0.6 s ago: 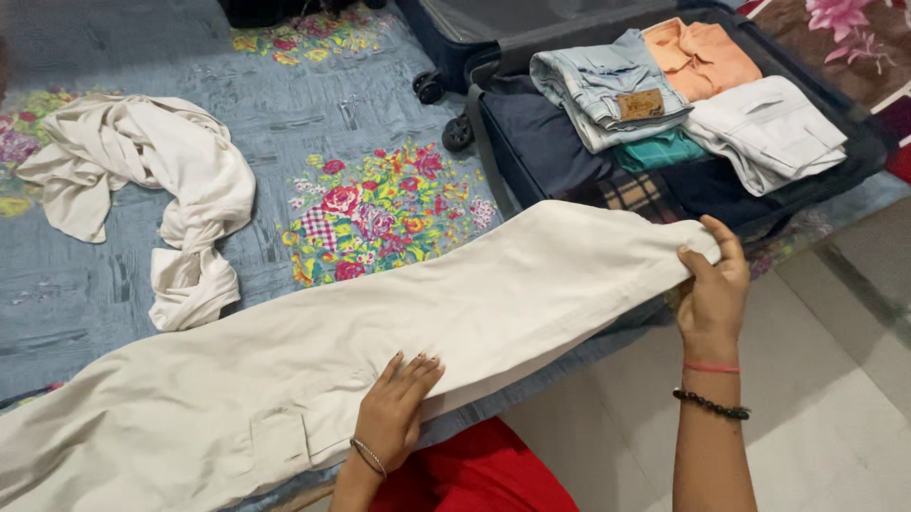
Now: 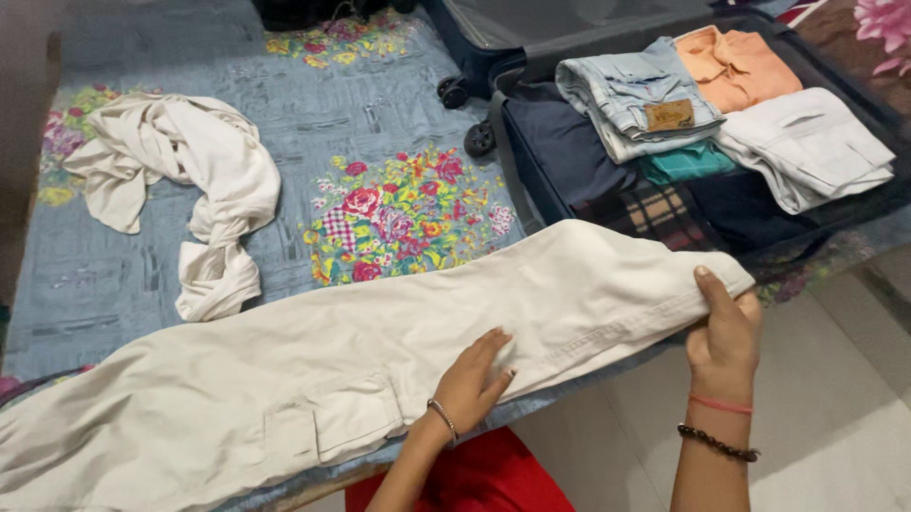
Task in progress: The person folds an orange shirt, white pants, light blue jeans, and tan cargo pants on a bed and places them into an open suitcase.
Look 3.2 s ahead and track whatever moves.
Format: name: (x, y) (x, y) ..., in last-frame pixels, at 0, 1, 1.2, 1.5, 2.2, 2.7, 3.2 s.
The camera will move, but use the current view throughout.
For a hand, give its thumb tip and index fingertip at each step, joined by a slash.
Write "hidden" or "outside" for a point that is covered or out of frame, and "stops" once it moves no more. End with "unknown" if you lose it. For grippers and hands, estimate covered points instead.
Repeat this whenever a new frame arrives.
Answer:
light tan cargo pants: (363, 356) (269, 390) (268, 397) (233, 401) (219, 406) (209, 409) (206, 411)
left hand: (508, 375)/(508, 340) (376, 366)/(343, 338) (377, 354)/(359, 355) (292, 370)/(275, 354) (36, 441)/(52, 388) outside/(0, 411) (380, 443)/(372, 389)
right hand: (701, 272)/(707, 262) (444, 368)/(440, 347) (436, 384)/(428, 362) (419, 394)/(409, 370) (372, 396)/(357, 375) (387, 325)/(381, 306) (372, 277)/(371, 284)

